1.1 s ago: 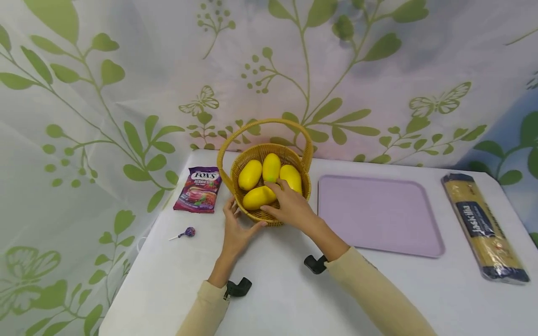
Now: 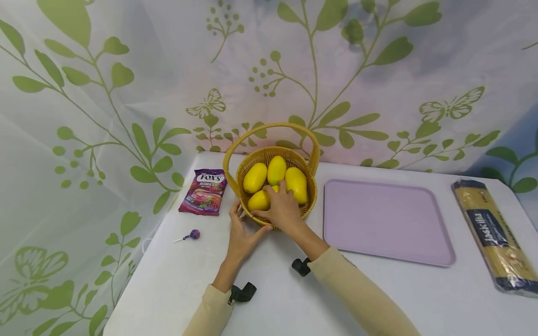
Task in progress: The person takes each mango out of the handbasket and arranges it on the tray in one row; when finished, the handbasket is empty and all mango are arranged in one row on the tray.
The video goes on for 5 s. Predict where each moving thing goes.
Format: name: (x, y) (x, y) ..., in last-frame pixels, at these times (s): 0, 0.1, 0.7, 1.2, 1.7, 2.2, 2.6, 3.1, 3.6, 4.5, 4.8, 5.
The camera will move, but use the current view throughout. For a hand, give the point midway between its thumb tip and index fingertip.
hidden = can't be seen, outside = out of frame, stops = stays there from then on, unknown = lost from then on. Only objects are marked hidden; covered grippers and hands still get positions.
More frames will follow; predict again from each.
yellow mango: (263, 199) (263, 199) (263, 198) (262, 196) (268, 192) (304, 180) (340, 190) (349, 204) (347, 206) (353, 202) stops
right hand: (262, 201) (263, 200) (264, 199) (269, 194) (276, 191) (309, 179) (340, 181) (349, 188) (345, 191) (351, 196) (351, 195) (343, 189)

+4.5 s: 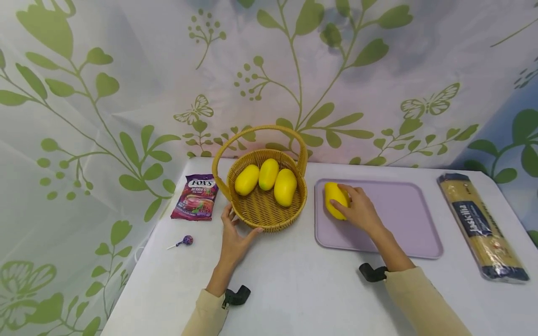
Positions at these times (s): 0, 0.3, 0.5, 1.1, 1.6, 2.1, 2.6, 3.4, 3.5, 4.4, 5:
yellow mango: (336, 201) (334, 201) (331, 201) (326, 207) stops
yellow mango: (285, 188) (285, 188) (285, 188) (280, 189) (277, 191) (276, 194) (276, 194) (295, 184) (299, 183) (358, 191) (359, 201)
right hand: (339, 194) (339, 194) (331, 188) (277, 192) (274, 194) (274, 198) (275, 199) (295, 190) (299, 189) (357, 197) (359, 206)

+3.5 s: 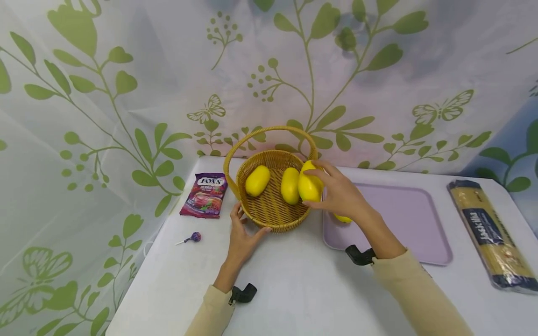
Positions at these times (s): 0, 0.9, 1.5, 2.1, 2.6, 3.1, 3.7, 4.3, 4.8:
yellow mango: (310, 183) (368, 193) (368, 204) (364, 207) (367, 208) stops
right hand: (309, 190) (366, 199) (368, 209) (365, 213) (360, 207) (334, 199) (289, 199) (282, 195) (281, 199)

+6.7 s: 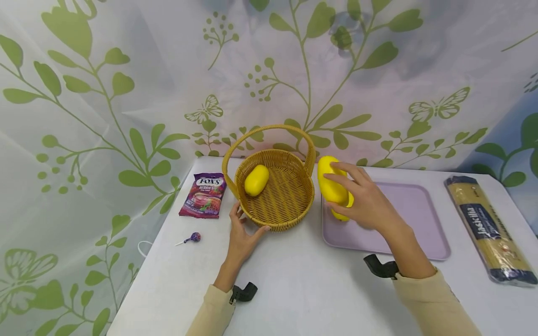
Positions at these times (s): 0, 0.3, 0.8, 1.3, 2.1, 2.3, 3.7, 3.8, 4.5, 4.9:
yellow mango: (333, 181) (365, 184) (392, 198) (394, 207) (387, 209) stops
right hand: (331, 193) (364, 194) (391, 204) (392, 213) (385, 216) (385, 215) (283, 188) (277, 187) (255, 188) (252, 193)

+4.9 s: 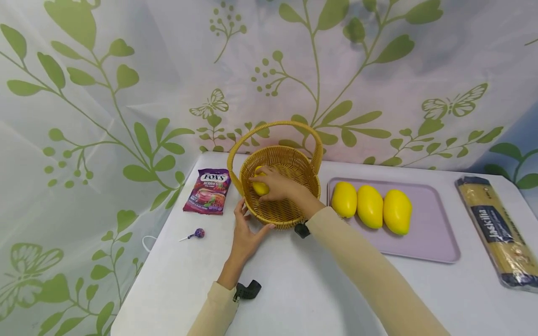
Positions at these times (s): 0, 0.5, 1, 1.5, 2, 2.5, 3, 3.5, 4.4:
yellow mango: (261, 180) (266, 183) (272, 178) (279, 174) (307, 184) (331, 194) (368, 192) (429, 199) (427, 216)
right hand: (258, 191) (265, 192) (271, 188) (278, 186) (308, 199) (332, 209) (368, 207) (428, 212) (426, 226)

